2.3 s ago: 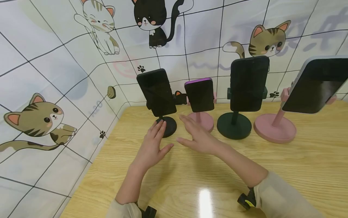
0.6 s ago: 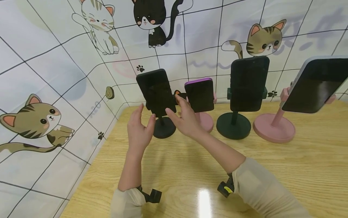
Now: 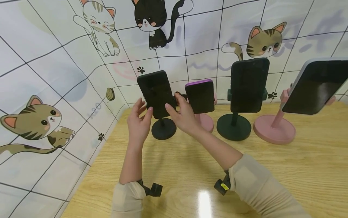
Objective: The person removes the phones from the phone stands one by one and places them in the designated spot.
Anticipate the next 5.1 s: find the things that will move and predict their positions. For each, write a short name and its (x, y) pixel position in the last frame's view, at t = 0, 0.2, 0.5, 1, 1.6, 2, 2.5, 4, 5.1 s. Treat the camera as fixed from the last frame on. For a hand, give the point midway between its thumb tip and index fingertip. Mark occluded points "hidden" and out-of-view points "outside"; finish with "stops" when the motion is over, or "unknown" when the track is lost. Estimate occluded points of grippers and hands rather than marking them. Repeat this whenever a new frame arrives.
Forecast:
black-cased smartphone: (157, 94) (157, 94) (157, 94) (157, 95) (157, 95) (157, 96) (158, 99) (166, 108) (203, 117)
black phone stand: (162, 121) (162, 121) (162, 121) (161, 122) (161, 121) (162, 121) (162, 124) (169, 137) (198, 150)
left hand: (148, 103) (151, 101) (154, 101) (154, 101) (154, 103) (155, 104) (155, 107) (162, 122) (197, 133)
right hand: (173, 98) (172, 97) (173, 95) (173, 96) (174, 97) (175, 99) (175, 102) (185, 113) (225, 129)

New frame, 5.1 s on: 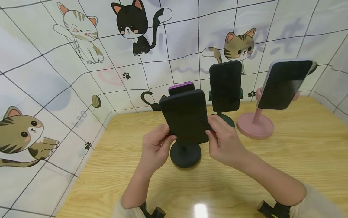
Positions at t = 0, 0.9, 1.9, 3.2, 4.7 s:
black-cased smartphone: (186, 117) (210, 123) (217, 128) (215, 119) (215, 127)
black phone stand: (184, 148) (201, 153) (203, 155) (197, 153) (196, 155)
left hand: (181, 132) (201, 137) (206, 141) (211, 140) (205, 149)
right hand: (206, 127) (228, 131) (233, 136) (203, 114) (204, 122)

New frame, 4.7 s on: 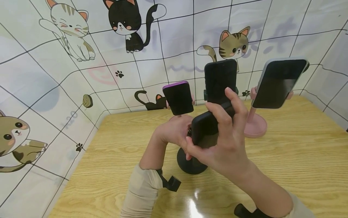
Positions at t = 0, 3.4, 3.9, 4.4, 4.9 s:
black-cased smartphone: (212, 126) (227, 155) (232, 162) (235, 168) (232, 168)
black phone stand: (191, 154) (186, 148) (162, 137) (151, 126) (149, 123)
left hand: (201, 148) (194, 134) (165, 122) (153, 108) (152, 105)
right hand: (201, 121) (224, 144) (225, 141) (226, 145) (222, 146)

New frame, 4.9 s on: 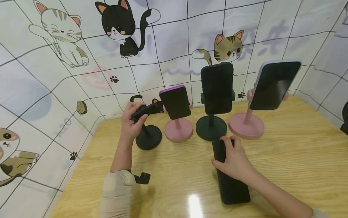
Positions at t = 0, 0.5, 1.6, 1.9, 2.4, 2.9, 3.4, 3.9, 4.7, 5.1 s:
left hand: (148, 110) (149, 111) (147, 109) (147, 110) (146, 110) (144, 106) (142, 109) (147, 122) (167, 118) (169, 112)
right hand: (220, 150) (219, 150) (218, 153) (218, 154) (218, 154) (217, 154) (217, 153) (209, 144) (194, 117) (191, 110)

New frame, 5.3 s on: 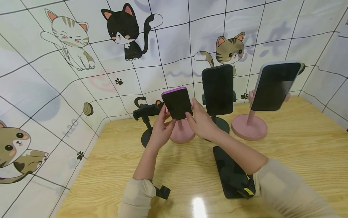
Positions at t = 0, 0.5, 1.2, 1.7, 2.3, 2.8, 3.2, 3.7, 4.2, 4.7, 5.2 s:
purple-cased smartphone: (178, 104) (178, 104) (178, 106) (178, 109) (179, 113) (178, 114) (179, 115) (183, 119) (193, 127) (200, 135) (205, 140)
small pink phone stand: (181, 125) (180, 125) (180, 125) (180, 127) (180, 128) (180, 128) (182, 132) (184, 137) (190, 145) (194, 150) (196, 152)
left hand: (173, 110) (175, 109) (175, 112) (174, 115) (174, 117) (173, 117) (175, 119) (177, 123) (185, 131) (189, 140) (192, 145)
right hand: (192, 106) (192, 102) (192, 106) (193, 110) (193, 113) (193, 114) (194, 115) (200, 119) (210, 128) (215, 137) (218, 142)

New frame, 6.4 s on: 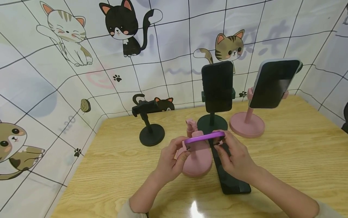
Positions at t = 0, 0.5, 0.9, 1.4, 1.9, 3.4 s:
small pink phone stand: (195, 152) (193, 154) (193, 154) (189, 153) (188, 152) (190, 149)
left hand: (191, 146) (193, 142) (201, 143) (202, 143) (201, 145) (198, 148)
right hand: (217, 140) (217, 141) (186, 146) (188, 137) (191, 136) (195, 145)

